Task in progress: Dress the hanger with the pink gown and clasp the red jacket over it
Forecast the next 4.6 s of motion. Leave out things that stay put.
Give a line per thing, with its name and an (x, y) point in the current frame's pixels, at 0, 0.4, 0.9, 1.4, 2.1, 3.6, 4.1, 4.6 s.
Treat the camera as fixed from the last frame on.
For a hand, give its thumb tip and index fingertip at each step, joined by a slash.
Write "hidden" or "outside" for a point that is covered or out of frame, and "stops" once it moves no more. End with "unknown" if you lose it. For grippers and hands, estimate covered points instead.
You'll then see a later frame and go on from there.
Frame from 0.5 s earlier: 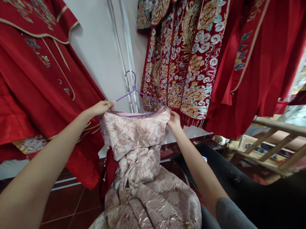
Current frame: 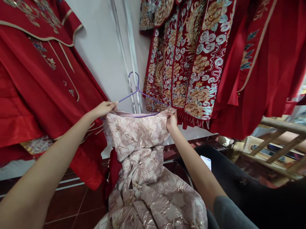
pink brocade gown: (142, 169) (142, 166) (141, 167) (140, 167) (141, 159) (141, 156) stops
red jacket with beaded clasps: (113, 170) (113, 170) (113, 170) (113, 170) (113, 170) (110, 166) (104, 160) (106, 150)
purple wire hanger: (138, 92) (138, 91) (136, 90) (132, 90) stops
left hand: (120, 103)/(114, 111) (121, 104)/(114, 112) (120, 103)/(118, 111) (110, 106)/(108, 110) (116, 114)/(112, 116) (114, 150)/(114, 150) (111, 128)/(112, 128) (111, 118)/(110, 120)
right hand: (168, 113)/(171, 110) (170, 111)/(174, 112) (168, 103)/(168, 103) (162, 104)/(166, 104) (160, 105)/(161, 109) unknown

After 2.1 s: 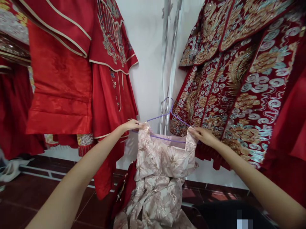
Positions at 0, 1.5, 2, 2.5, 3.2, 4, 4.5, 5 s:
red jacket with beaded clasps: (126, 190) (127, 178) (125, 169) (129, 160) (162, 129) (159, 130) (168, 132) (169, 125)
left hand: (146, 128)/(142, 129) (134, 163)/(134, 162) (137, 139)/(137, 140) (140, 130)/(137, 132) (139, 116)/(137, 118) (140, 118)/(140, 124) (141, 117)/(141, 122) (135, 105)/(134, 107)

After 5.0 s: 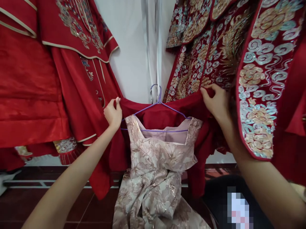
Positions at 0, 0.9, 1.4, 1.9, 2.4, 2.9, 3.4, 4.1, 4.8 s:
red jacket with beaded clasps: (159, 118) (154, 149) (156, 148) (157, 148) (156, 145) (155, 148) (156, 148) stops
left hand: (118, 99)/(119, 102) (162, 140)/(160, 143) (153, 134)/(153, 136) (150, 137)/(147, 133) (151, 141)/(150, 136) (154, 136)/(156, 135) (155, 136)/(156, 137) (158, 132)/(157, 131) (145, 148)/(153, 151)
right hand: (202, 91)/(203, 92) (157, 149)/(156, 143) (152, 148)/(158, 144) (153, 136)/(154, 133) (157, 139)/(157, 136) (160, 135)/(157, 132) (158, 134)/(160, 130) (159, 138)/(166, 126) (161, 154)/(165, 151)

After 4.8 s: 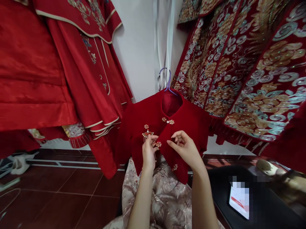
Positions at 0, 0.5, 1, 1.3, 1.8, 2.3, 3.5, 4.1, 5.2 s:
left hand: (152, 135)/(159, 138) (156, 139)/(154, 137) (156, 144)/(152, 129) (151, 136)/(150, 130) (152, 135)/(150, 130) (150, 134)/(150, 130) unknown
right hand: (168, 141)/(173, 138) (159, 139)/(160, 135) (158, 143)/(161, 135) (159, 135)/(162, 129) (156, 132)/(157, 126) (153, 132)/(155, 127) (163, 154)/(163, 150) (159, 151)/(162, 149) (157, 147)/(160, 146)

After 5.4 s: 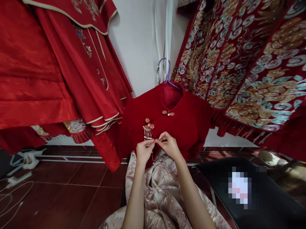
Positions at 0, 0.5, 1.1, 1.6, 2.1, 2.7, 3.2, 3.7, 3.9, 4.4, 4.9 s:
left hand: (154, 143)/(154, 141) (141, 137)/(141, 133) (154, 146)/(155, 145) (155, 145)/(156, 145) (158, 144)/(156, 143) (149, 126)/(151, 126) (153, 122)/(154, 121) (153, 123)/(153, 121) (151, 123)/(152, 122) (149, 123)/(151, 122) (148, 124)/(149, 122)
right hand: (157, 140)/(160, 139) (171, 132)/(173, 132) (160, 145)/(160, 142) (158, 146)/(160, 144) (161, 146)/(161, 143) (169, 148)/(170, 145) (170, 148)/(171, 146) (166, 148)/(167, 146) stops

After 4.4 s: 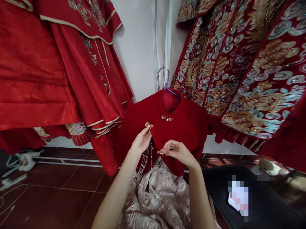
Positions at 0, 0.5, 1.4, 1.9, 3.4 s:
left hand: (149, 127)/(150, 126) (147, 128)/(148, 127) (150, 129)/(150, 127) (150, 130)/(151, 127) (165, 117)/(167, 113)
right hand: (164, 152)/(164, 150) (163, 151)/(164, 149) (162, 152)/(163, 150) (162, 152)/(163, 149) (169, 155)/(169, 152)

